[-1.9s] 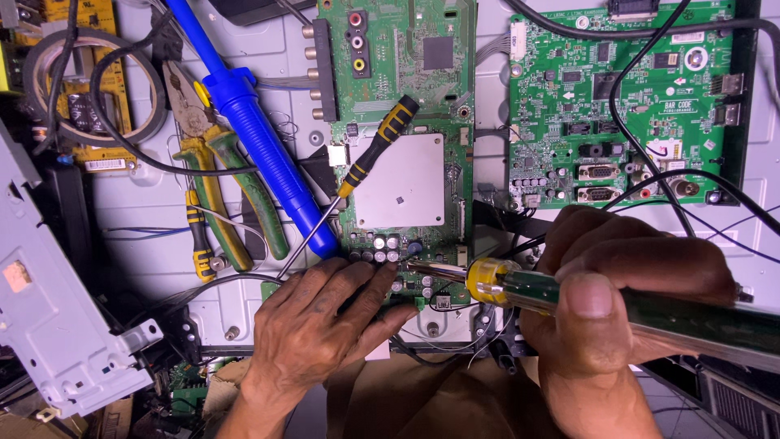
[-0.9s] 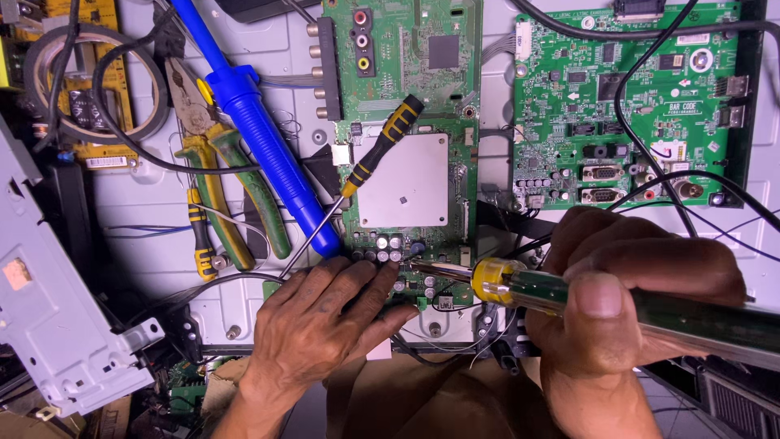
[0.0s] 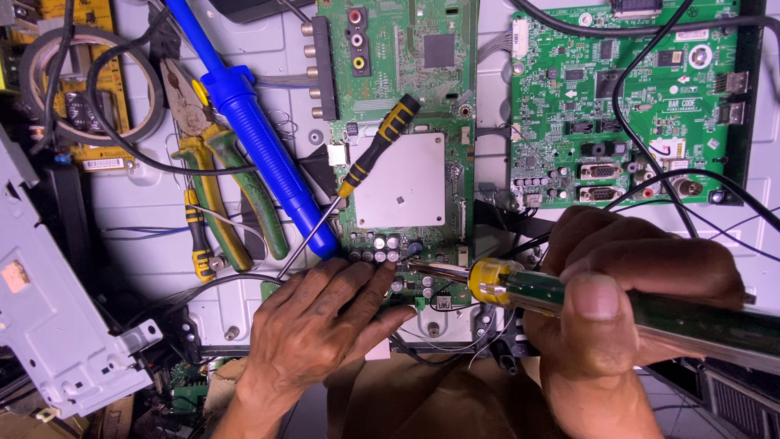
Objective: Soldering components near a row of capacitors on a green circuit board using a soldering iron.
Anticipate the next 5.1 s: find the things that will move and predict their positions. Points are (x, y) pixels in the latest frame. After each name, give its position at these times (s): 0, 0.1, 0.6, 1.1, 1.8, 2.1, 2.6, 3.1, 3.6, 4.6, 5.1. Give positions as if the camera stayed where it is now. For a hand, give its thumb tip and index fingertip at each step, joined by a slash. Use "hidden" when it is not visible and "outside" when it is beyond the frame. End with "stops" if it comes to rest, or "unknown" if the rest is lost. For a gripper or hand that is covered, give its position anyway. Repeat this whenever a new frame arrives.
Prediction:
soldering iron with clear green handle and yellow collar: (526, 288) (526, 288) (527, 287) (526, 287) (529, 287) (528, 288) (527, 291) (528, 291) (529, 291) (536, 293) (546, 293)
right hand: (590, 279)/(614, 288) (589, 281)/(612, 288) (586, 279)/(613, 293) (588, 278)/(617, 291) (591, 277)/(621, 288) (588, 277)/(615, 289) (586, 281)/(614, 293) (592, 282)/(615, 295) (592, 290)/(614, 296) (603, 293)/(628, 295) (632, 297)/(642, 299)

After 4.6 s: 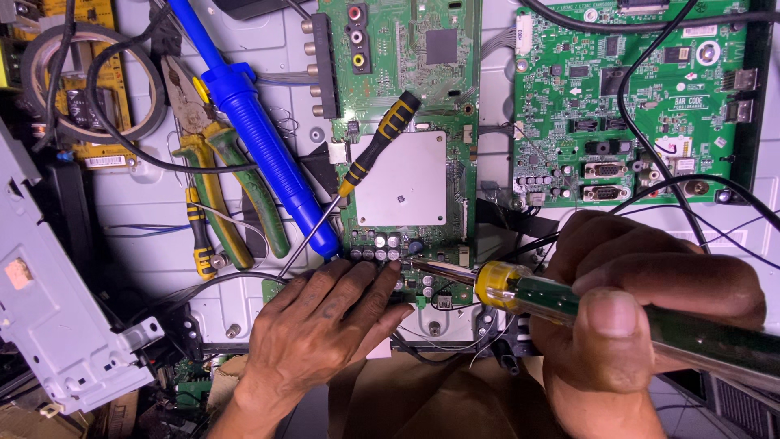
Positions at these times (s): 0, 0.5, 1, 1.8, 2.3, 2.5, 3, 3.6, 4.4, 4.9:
right hand: (605, 294)/(630, 297) (634, 298)/(645, 301) (611, 288)/(646, 296) (592, 283)/(619, 293) (589, 281)/(594, 303) (592, 283)/(614, 290) (588, 282)/(615, 293) (588, 284)/(615, 292) (588, 280)/(602, 300) (585, 284)/(598, 297)

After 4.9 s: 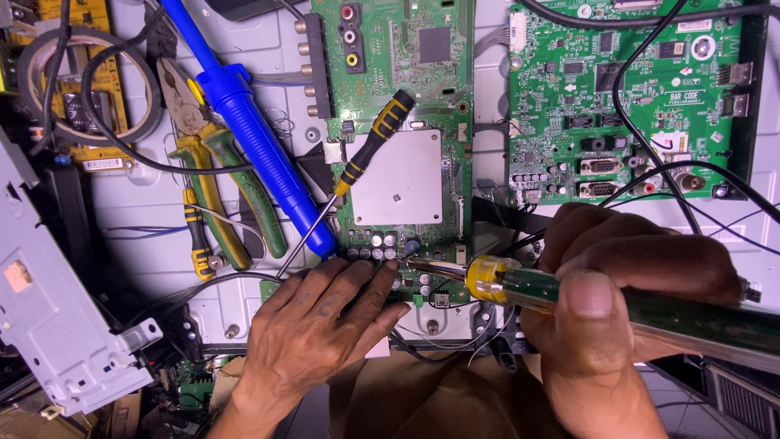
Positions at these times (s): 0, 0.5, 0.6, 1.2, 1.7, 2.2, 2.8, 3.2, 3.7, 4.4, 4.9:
soldering iron with clear green handle and yellow collar: (523, 285) (538, 286) (543, 284) (535, 287) (538, 286) (576, 298) (598, 277) (527, 262) (508, 214) (489, 73) (444, 128)
bundle of silver solder wire: (282, 123) (282, 123) (282, 123) (282, 123) (282, 123) (282, 123) (282, 123) hidden hidden (80, 198) (295, 303)
left hand: (408, 311)/(394, 269) (408, 311)/(393, 271) (408, 311)/(393, 271) (410, 313)/(395, 271) (405, 312)/(386, 274) (413, 322)/(385, 312) (408, 332)/(364, 339) (276, 218)/(249, 163) (291, 123)/(289, 129) (72, 198)/(97, 185) (291, 370)/(280, 313)
right hand: (578, 280)/(593, 293) (610, 284)/(642, 283) (612, 281)/(647, 285) (608, 281)/(642, 292) (603, 282)/(643, 285) (699, 313)/(677, 307) outside/(709, 319) outside/(690, 314) (719, 421)/(715, 263) unknown

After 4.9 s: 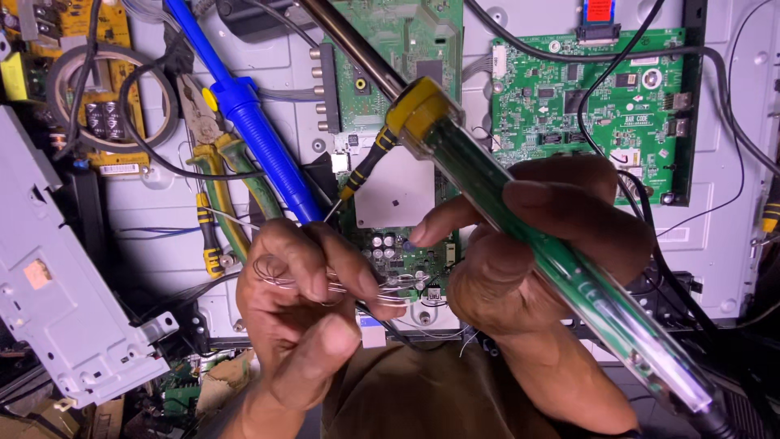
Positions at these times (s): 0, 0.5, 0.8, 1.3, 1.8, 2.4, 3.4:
soldering iron with clear green handle and yellow collar: (456, 154) (464, 159) (436, 141) (456, 138) (426, 161) (436, 187) (448, 175)
bundle of silver solder wire: (331, 285) (356, 284) (363, 282) (340, 267) (314, 269) (323, 277) (369, 281)
left hand: (340, 331)/(318, 294) (393, 301)/(330, 314) (384, 295)/(345, 316) (346, 303)/(320, 297) (252, 284)/(281, 280) (300, 296)/(279, 295) (383, 288)/(381, 268)
right hand: (520, 258)/(544, 201) (484, 262)/(512, 247) (434, 244)/(451, 224) (458, 225)/(476, 206) (414, 271)/(418, 261) (399, 281)/(440, 290) (396, 289)/(455, 277)

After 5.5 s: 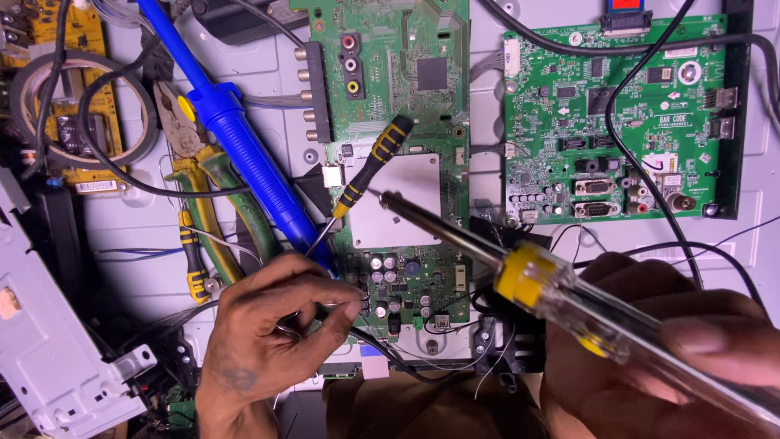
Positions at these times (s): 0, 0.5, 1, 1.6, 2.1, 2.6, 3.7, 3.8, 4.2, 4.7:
soldering iron with clear green handle and yellow collar: (579, 305) (571, 362) (544, 353) (519, 351) (589, 327) (551, 340) (521, 345) (516, 346) (526, 342) (529, 341)
left hand: (354, 307)/(357, 302) (358, 308)/(370, 296) (358, 307)/(375, 292) (349, 310)/(366, 292) stops
right hand: (720, 435)/(680, 335) (619, 400)/(660, 380) (680, 417)/(632, 376) (627, 436)/(623, 373) (758, 325)/(745, 329) (701, 425)/(649, 348) (621, 430)/(594, 368) (610, 428)/(593, 371) (620, 402)/(602, 373) (636, 431)/(600, 366)

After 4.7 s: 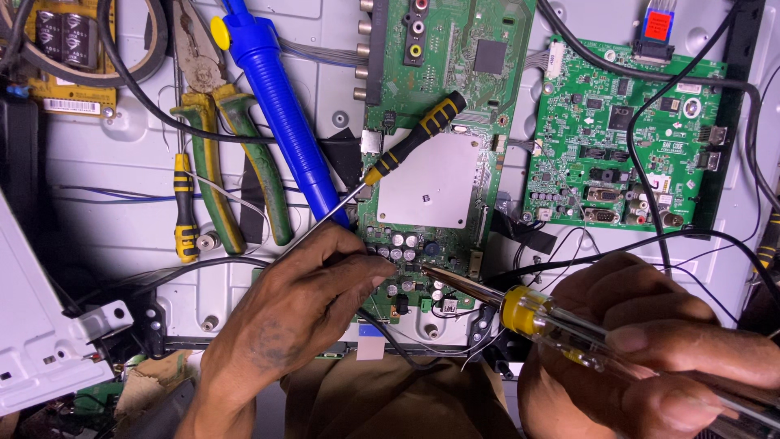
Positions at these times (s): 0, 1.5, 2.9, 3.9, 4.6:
right hand: (686, 410)/(627, 357) (691, 424)/(623, 356) (708, 413)/(639, 356) (717, 383)/(650, 364) (708, 370)/(650, 325)

